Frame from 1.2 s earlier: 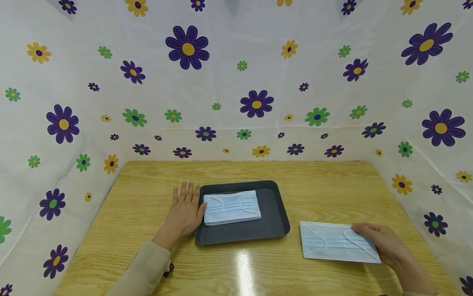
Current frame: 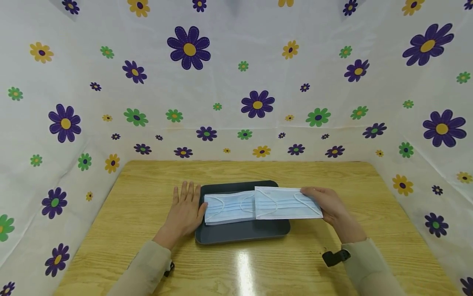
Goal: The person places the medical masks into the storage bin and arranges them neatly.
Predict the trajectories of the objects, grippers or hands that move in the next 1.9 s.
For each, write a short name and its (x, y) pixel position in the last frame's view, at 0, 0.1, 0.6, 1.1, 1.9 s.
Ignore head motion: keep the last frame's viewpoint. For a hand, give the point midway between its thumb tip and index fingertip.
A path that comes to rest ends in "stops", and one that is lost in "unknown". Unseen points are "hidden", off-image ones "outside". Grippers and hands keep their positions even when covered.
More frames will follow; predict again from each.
light blue medical mask: (287, 203) (281, 202) (256, 199) (239, 200) (232, 205)
right hand: (298, 189) (292, 187) (270, 182) (253, 184) (245, 189)

